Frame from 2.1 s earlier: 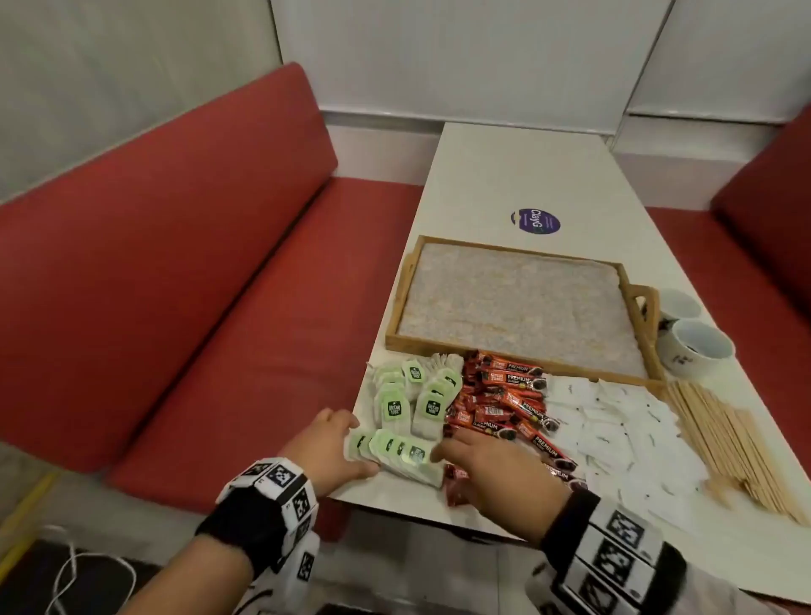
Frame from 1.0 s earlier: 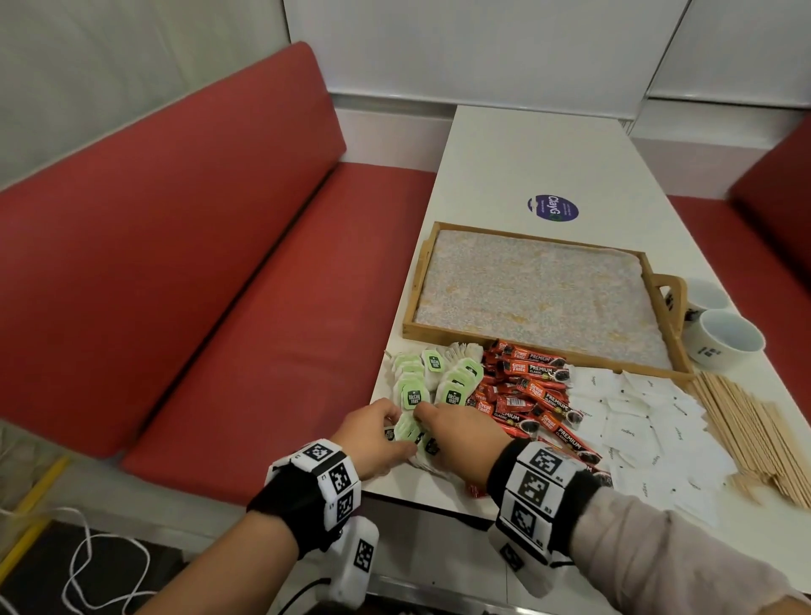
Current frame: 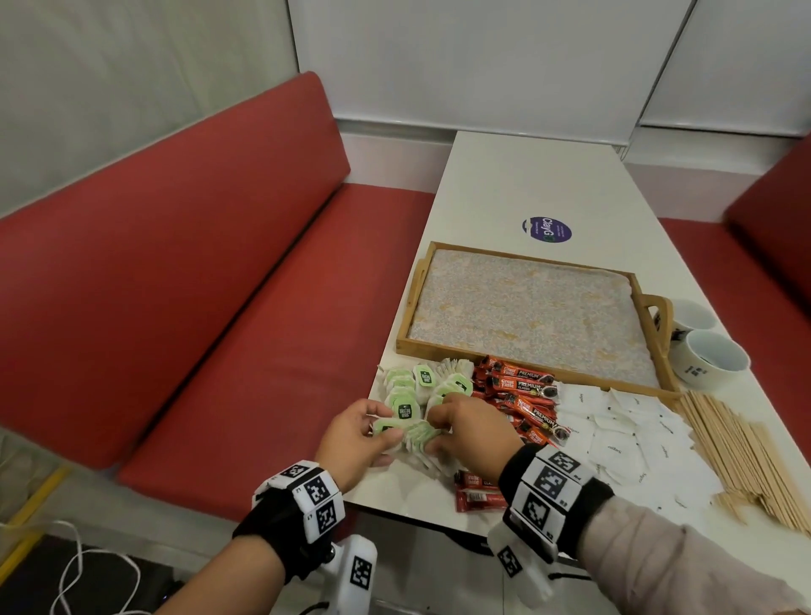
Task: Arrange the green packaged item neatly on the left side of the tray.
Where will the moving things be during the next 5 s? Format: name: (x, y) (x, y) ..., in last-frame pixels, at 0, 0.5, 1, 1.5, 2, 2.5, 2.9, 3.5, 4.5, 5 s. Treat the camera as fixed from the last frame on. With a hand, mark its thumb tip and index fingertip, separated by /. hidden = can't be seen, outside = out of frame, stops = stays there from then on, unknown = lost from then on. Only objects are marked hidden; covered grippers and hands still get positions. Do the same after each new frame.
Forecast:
bunch of green tea bags: (411, 435) (423, 396) (440, 398) (468, 355) (451, 332) (434, 279) (438, 273) (423, 245) (420, 239) (421, 239)
green-tagged tea bag: hidden hidden hidden hidden (489, 313) (469, 270) (470, 267) (472, 237) (443, 250) (443, 249)
left hand: (399, 434)/(391, 418) (401, 372)/(409, 370) (448, 358)/(441, 367) (502, 370)/(482, 347) (464, 332)/(469, 322) (459, 285)/(456, 274) (459, 288)/(456, 269) (435, 249)/(430, 245) (433, 242)/(430, 238) (434, 240)/(429, 237)
right hand: (423, 442)/(427, 437) (438, 401)/(450, 406) (435, 402)/(453, 401) (468, 358)/(477, 367) (490, 327)/(487, 324) (461, 281)/(485, 266) (463, 263)/(473, 246) (479, 231)/(475, 230) (449, 243)/(447, 241) (449, 238)/(453, 237)

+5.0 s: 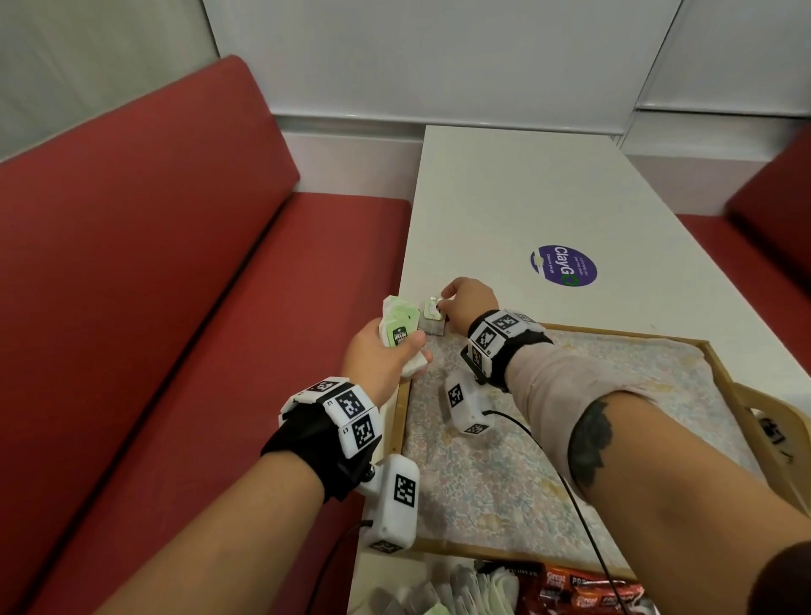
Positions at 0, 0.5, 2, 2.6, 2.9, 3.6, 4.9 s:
bunch of green tea bags: (402, 330) (395, 328) (402, 322) (402, 322) (396, 327) (393, 311) (401, 315)
green-tagged tea bag: (432, 317) (436, 320) (438, 319) (438, 318) (443, 305) stops
left hand: (424, 332)/(415, 328) (404, 339)/(411, 323) (414, 320)/(416, 313) (414, 321)/(416, 315) (405, 320)/(410, 318) (407, 326)/(404, 313) (413, 324)/(411, 311)
right hand: (440, 302)/(444, 297) (433, 292)/(438, 301) (434, 320)/(442, 326) (434, 340)/(444, 329) (433, 322)/(449, 327) (436, 334)/(453, 337) (439, 359)/(445, 344)

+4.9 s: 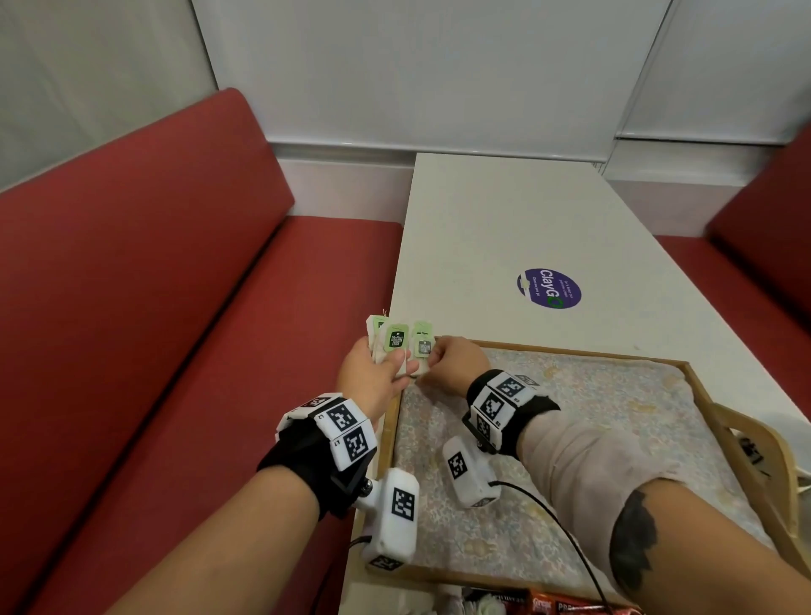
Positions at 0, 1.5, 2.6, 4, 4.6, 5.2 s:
green-tagged tea bag: hidden (441, 345) (419, 354) (422, 347) stops
left hand: (400, 349)/(399, 336) (389, 335)/(394, 327) (388, 338)/(395, 335) (379, 334)/(391, 336) (381, 334)/(394, 335) (401, 343)/(402, 341)
right hand: (427, 382)/(432, 368) (444, 344)/(451, 345) (418, 384)/(427, 368) (427, 369)/(433, 365) (413, 389)/(436, 369) (410, 315)/(411, 339)

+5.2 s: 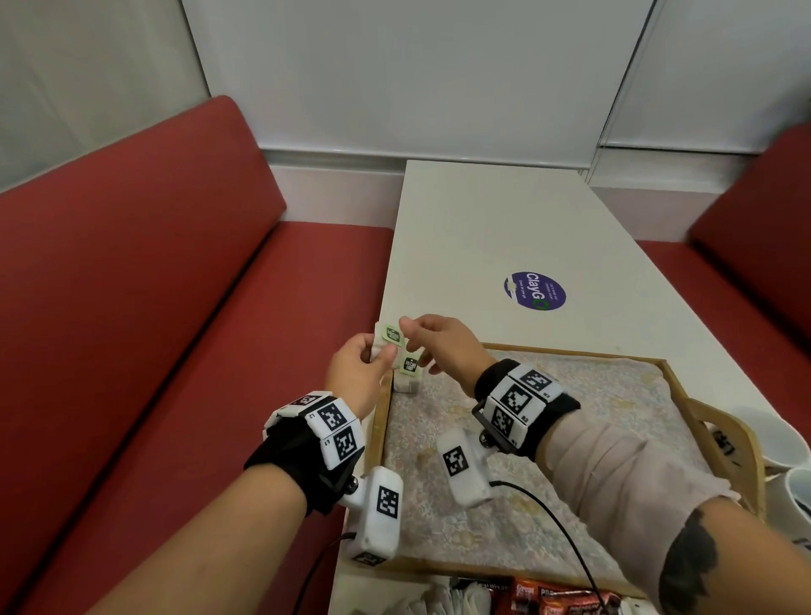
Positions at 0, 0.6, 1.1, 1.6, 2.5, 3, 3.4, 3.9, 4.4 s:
bunch of green tea bags: (389, 339) (410, 373) (410, 381) (405, 378) (408, 369) stops
left hand: (390, 343)/(392, 342) (387, 378)/(391, 363) (387, 378)/(389, 365) (388, 378)/(389, 367) (368, 424)/(368, 414) (339, 587)/(334, 587) outside outside outside/(333, 614)
right hand: (399, 316)/(401, 340) (412, 372)/(417, 371) (406, 381)/(421, 367) (401, 399)/(414, 382) (384, 424)/(404, 421) outside outside outside outside

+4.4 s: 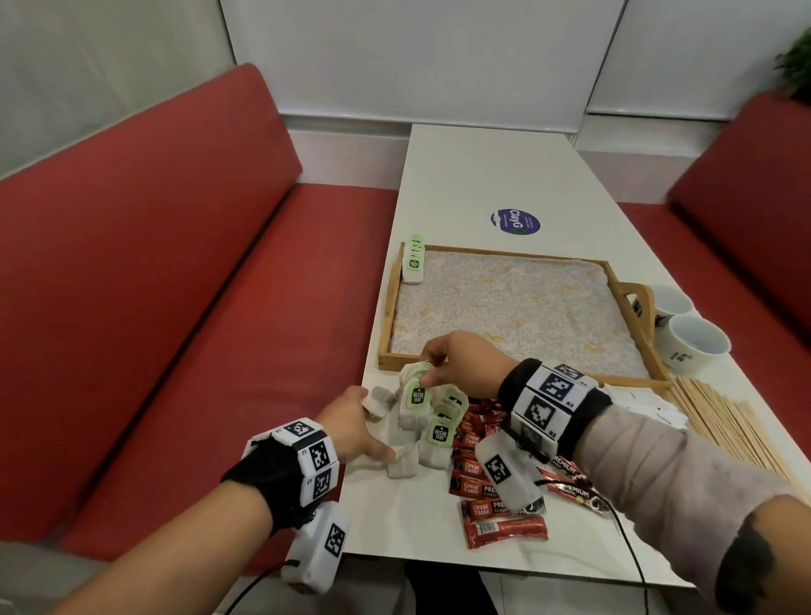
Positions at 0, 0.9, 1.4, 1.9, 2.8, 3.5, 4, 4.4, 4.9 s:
bunch of green tea bags: (414, 397) (418, 330) (416, 319) (406, 296) (377, 267) (383, 261) (372, 251) stops
green-tagged tea bag: hidden hidden hidden (434, 284) (421, 264) (418, 251) (408, 238) stops
left hand: (396, 459)/(365, 390) (451, 357)/(427, 315) (433, 342)/(429, 317) (431, 303)/(428, 289) (396, 266)/(392, 257) (409, 269)/(402, 250) (399, 257)/(391, 239) stops
right hand: (418, 381)/(425, 374) (421, 321)/(434, 324) (435, 285)/(432, 305) (444, 264)/(440, 278) (430, 246)/(430, 255) (417, 233)/(418, 241) (434, 242)/(433, 247) (414, 253)/(419, 259) (415, 261)/(420, 267)

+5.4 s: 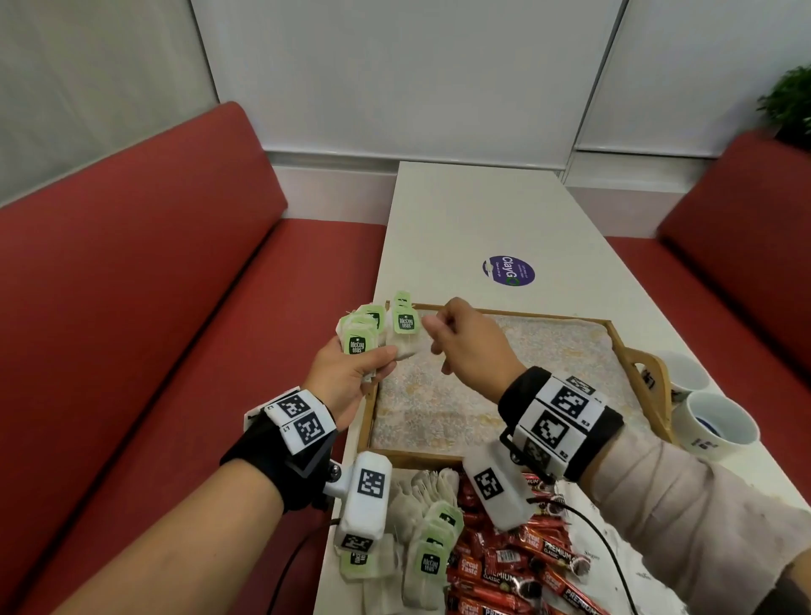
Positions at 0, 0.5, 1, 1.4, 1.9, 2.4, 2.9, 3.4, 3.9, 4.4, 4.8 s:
bunch of green tea bags: (361, 334) (347, 321) (353, 315) (354, 321) (354, 322) (348, 318) (355, 318) (355, 309) (352, 307) (349, 308) (356, 315)
green-tagged tea bag: (404, 331) (428, 303) (401, 334) stops
green-tagged tea bag: hidden hidden hidden hidden hidden (377, 311) (399, 309) (390, 296) (385, 294) (384, 304) (393, 310)
left hand: (394, 349)/(381, 321) (378, 336)/(364, 316) (379, 331)/(371, 314) (381, 335)/(371, 319) (379, 335)/(369, 319) (376, 323)/(374, 315) (383, 319)/(377, 315) (386, 310)/(380, 302) (382, 308)/(381, 300) (380, 308)/(377, 304) (388, 320)/(382, 316)
right hand: (420, 314)/(433, 329) (429, 295)/(432, 302) (405, 333)/(405, 335) (397, 340)/(405, 333) (394, 351)/(402, 339) (392, 297)/(391, 317) (397, 293)/(399, 299) (415, 286)/(410, 297) (402, 303)/(402, 315) (386, 321)/(382, 331) (409, 284)/(397, 315)

